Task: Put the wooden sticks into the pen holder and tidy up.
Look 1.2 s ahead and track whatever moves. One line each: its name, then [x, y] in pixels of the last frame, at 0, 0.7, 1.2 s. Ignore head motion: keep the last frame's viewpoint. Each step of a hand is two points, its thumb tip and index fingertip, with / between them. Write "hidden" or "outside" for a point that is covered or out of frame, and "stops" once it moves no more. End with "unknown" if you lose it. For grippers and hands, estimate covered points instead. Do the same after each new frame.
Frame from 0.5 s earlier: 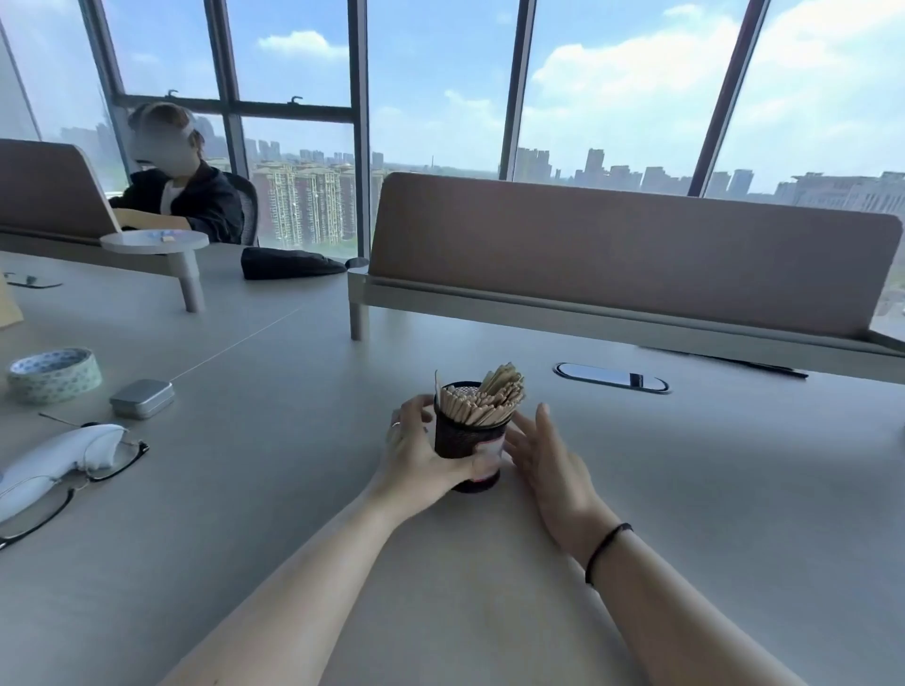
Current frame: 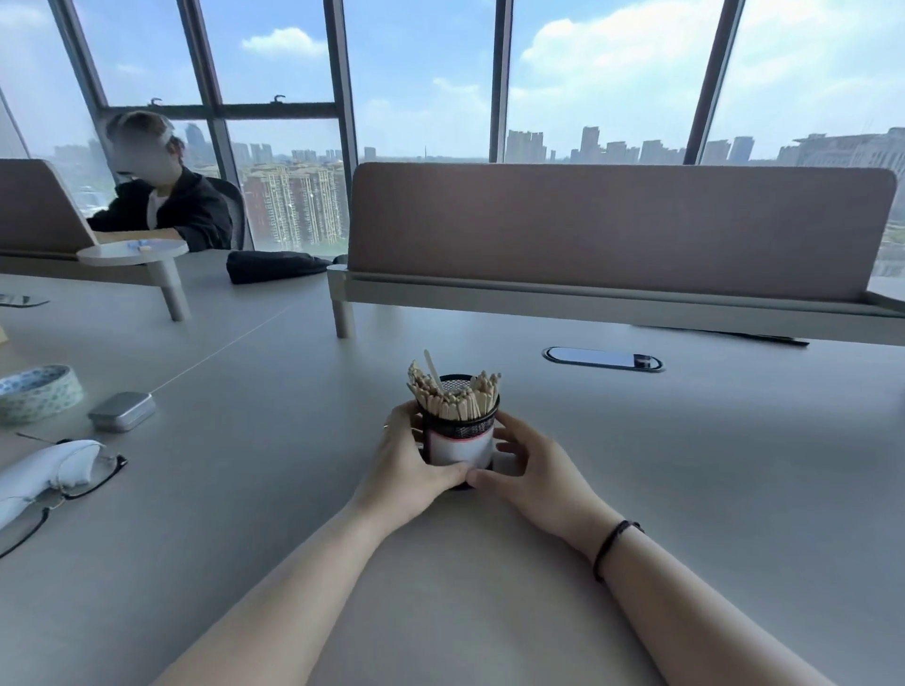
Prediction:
black mesh pen holder with wooden sticks: [458, 434] [486, 356] [504, 343]
left hand: [478, 470]/[434, 410] [500, 381]/[480, 348] [517, 362]/[498, 331]
right hand: [469, 483]/[478, 416] [499, 381]/[501, 370] [519, 368]/[514, 360]

